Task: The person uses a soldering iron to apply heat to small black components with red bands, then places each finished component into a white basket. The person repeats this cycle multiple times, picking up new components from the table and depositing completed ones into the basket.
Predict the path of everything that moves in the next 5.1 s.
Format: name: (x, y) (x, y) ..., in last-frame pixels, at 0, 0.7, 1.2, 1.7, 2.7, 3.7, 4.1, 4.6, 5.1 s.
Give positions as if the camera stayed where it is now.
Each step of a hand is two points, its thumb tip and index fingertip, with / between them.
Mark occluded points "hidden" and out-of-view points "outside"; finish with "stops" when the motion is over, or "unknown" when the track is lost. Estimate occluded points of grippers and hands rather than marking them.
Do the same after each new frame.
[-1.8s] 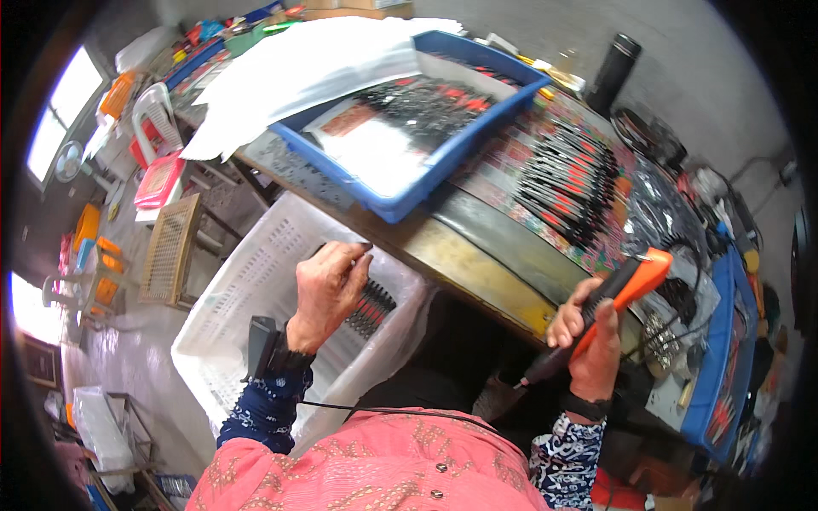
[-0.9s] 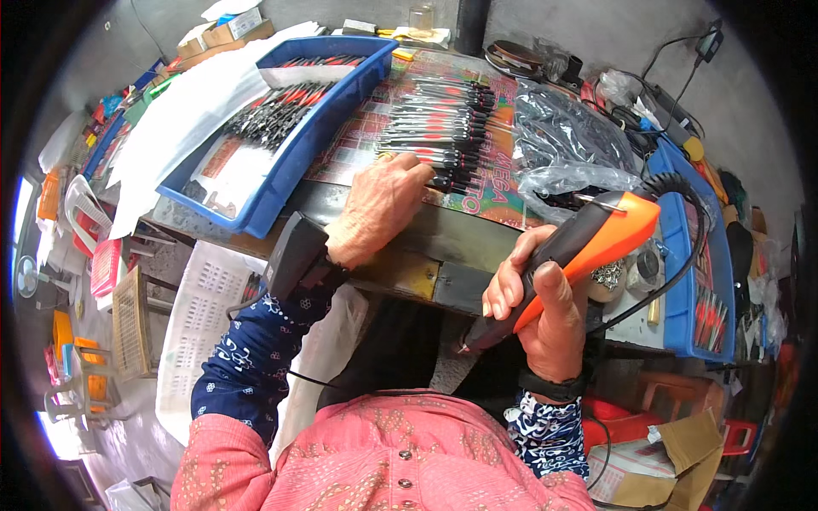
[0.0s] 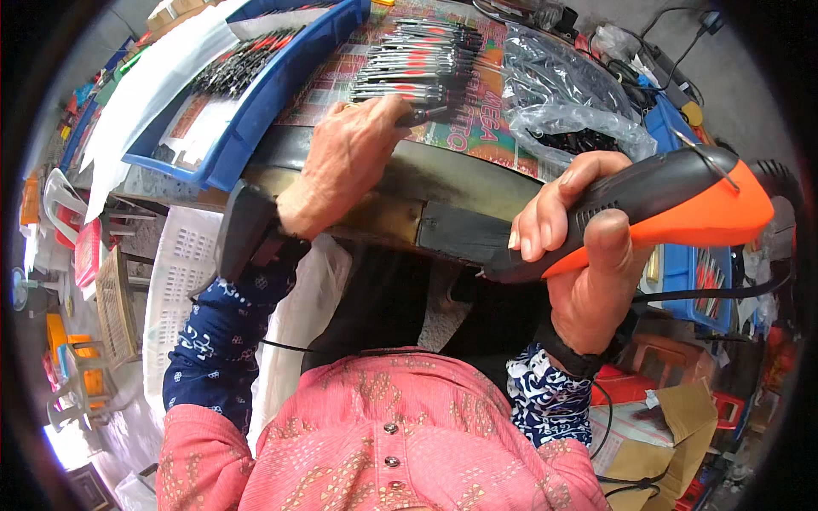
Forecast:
orange and black electric hand tool: (645, 211) (650, 251) (611, 239) (590, 218) (572, 204) (582, 178) (565, 200) (557, 192) (552, 187)
slim black component with red band: (406, 120) (415, 286) (418, 289) (426, 265) (425, 260) (423, 256) (421, 258) stops
left hand: (402, 132)/(401, 115) (433, 263)/(432, 253) (438, 258)/(434, 259) (440, 260)/(434, 262) stops
right hand: (626, 218)/(569, 175) (621, 278)/(570, 164) (622, 274)/(537, 153) (608, 245)/(522, 150) (603, 223)/(515, 148) (644, 162)/(507, 139) (568, 224)/(492, 126) (594, 213)/(495, 122) (662, 199)/(493, 131)

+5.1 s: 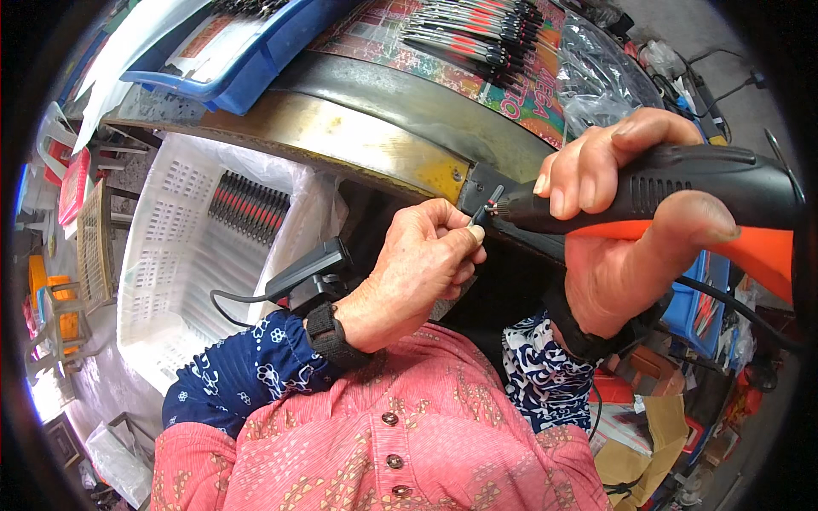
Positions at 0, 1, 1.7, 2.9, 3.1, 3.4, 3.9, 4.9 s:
orange and black electric hand tool: (671, 192) (674, 141) (703, 192) (722, 246) (722, 245) (719, 242) (724, 266) hidden
slim black component with red band: (477, 221) (480, 222) (484, 221) (331, 70) stops
slim black component with red band: hidden hidden (464, 63) (464, 63) (479, 75) (479, 74) (494, 51) (454, 252)
left hand: (484, 232)/(475, 233) (488, 235)/(474, 239) (490, 231)/(478, 236) (448, 53)/(453, 49) (466, 58)/(468, 53) (463, 58)/(472, 48) (481, 66)/(492, 45) (480, 227)/(474, 230)
right hand: (760, 241)/(611, 114) (718, 173)/(582, 97) (705, 218)/(594, 113) (709, 240)/(655, 179) (712, 237)/(655, 183) (706, 231)/(653, 183) (729, 271)/(668, 191) unknown

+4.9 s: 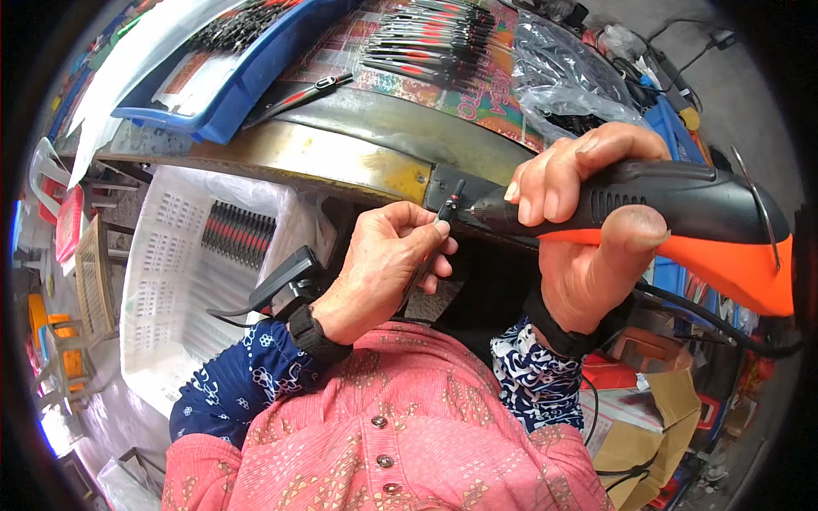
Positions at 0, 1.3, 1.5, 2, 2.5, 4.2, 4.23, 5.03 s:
orange and black electric hand tool: hidden (619, 159) (613, 152) (626, 148) (611, 151) (622, 121) (627, 125) (680, 186)
slim black component with red band: (426, 253) (443, 226) (444, 226) (446, 221) (442, 219) (452, 221) (453, 220) (324, 102)
left hand: (446, 225)/(442, 229) (452, 230)/(449, 235) (452, 232)/(449, 231) (455, 228)/(447, 234) (451, 228)/(451, 228) (463, 228)/(448, 236) (463, 228)/(449, 236) (321, 110)/(318, 97)

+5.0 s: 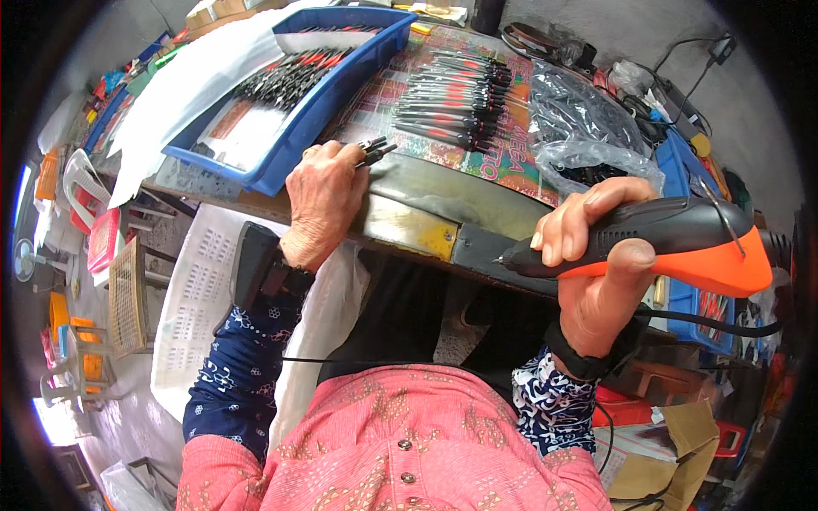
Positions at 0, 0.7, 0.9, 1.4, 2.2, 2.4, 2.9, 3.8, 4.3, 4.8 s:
orange and black electric hand tool: (649, 240) (657, 237) (658, 237) (657, 233) (631, 266) (626, 265) (606, 249) (595, 227) (595, 231) (596, 234)
slim black component with red band: (438, 135) (438, 135) (457, 143) (454, 152) (447, 290) (448, 294) (460, 282) (467, 272) stops
left hand: (361, 170)/(357, 158) (434, 138)/(438, 129) (439, 137)/(438, 136) (448, 148)/(448, 141) (463, 280)/(459, 282) (463, 275)/(460, 282) (470, 274)/(466, 283) (475, 276)/(470, 282) (474, 277)/(467, 284) (471, 275)/(463, 283)

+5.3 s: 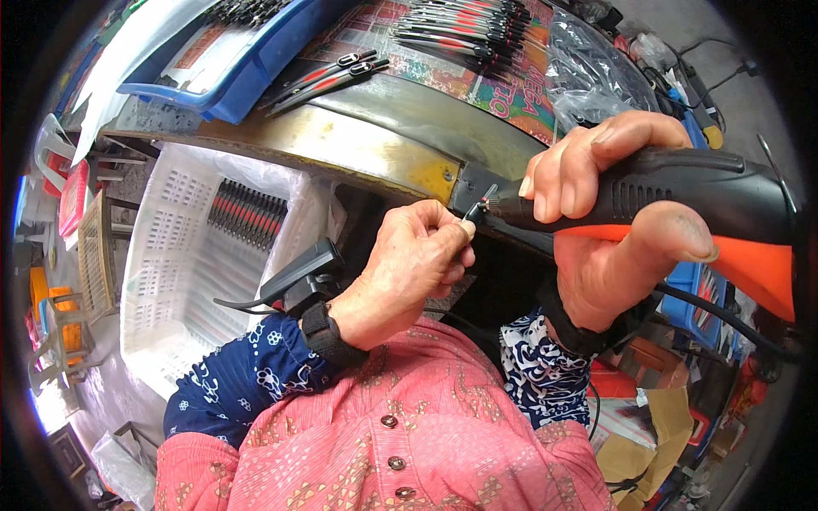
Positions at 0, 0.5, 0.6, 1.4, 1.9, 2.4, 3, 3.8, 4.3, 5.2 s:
orange and black electric hand tool: (665, 201) (667, 154) (670, 151) (683, 159) (695, 245) (704, 241) (707, 226) (703, 234) (706, 253) (697, 260)
slim black component with red band: (468, 217) (475, 220) (477, 220) (485, 226) (425, 198) (362, 79) (346, 87) stops
slim black component with red band: hidden hidden hidden (453, 50) (453, 50) (453, 50) (453, 50) (477, 57) (473, 88) (457, 240)
left hand: (469, 228)/(463, 234) (480, 229)/(465, 238) (482, 230)/(467, 239) (486, 230)/(471, 242) (431, 194)/(421, 175) (348, 95)/(348, 80) (437, 56)/(438, 49) (461, 51)/(466, 40) (471, 99)/(472, 81) (472, 222)/(466, 227)
right hand: (731, 249)/(582, 117) (735, 193)/(585, 104) (718, 187)/(579, 104) (720, 176)/(591, 114) (739, 304)/(642, 155) (720, 263)/(647, 169) (712, 236)/(645, 168) (706, 237)/(645, 175) (725, 278)/(660, 179) (720, 305)/(629, 156)

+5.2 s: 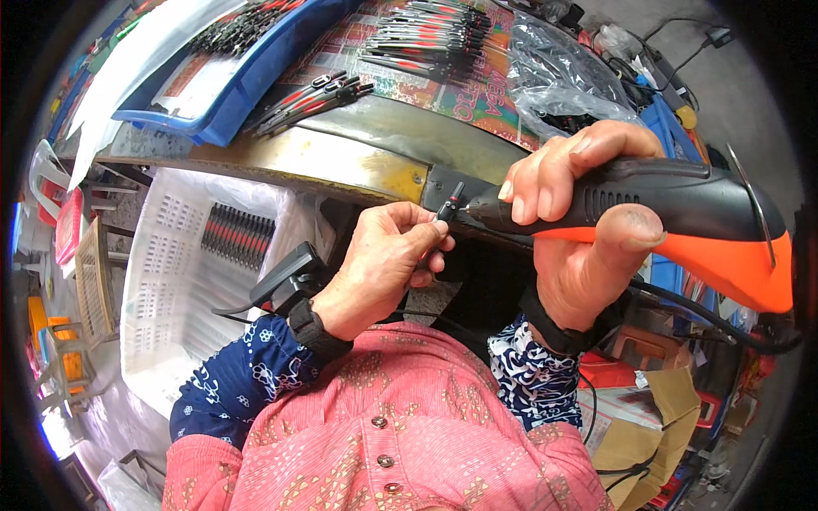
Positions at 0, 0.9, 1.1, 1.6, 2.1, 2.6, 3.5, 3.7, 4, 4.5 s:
orange and black electric hand tool: (649, 207) (612, 170) (614, 165) (613, 158) (611, 162) (590, 156) (608, 105) (615, 111) (626, 120) (659, 177)
slim black component with red band: (431, 239) (439, 221) (442, 220) (444, 220) (439, 219) hidden hidden hidden (453, 222) (431, 219)
right hand: (675, 237)/(571, 129) (640, 197)/(535, 120) (625, 189)/(535, 122) (637, 168)/(544, 114) (635, 196)/(527, 103) (636, 181)/(512, 102) (589, 112)/(514, 94) unknown

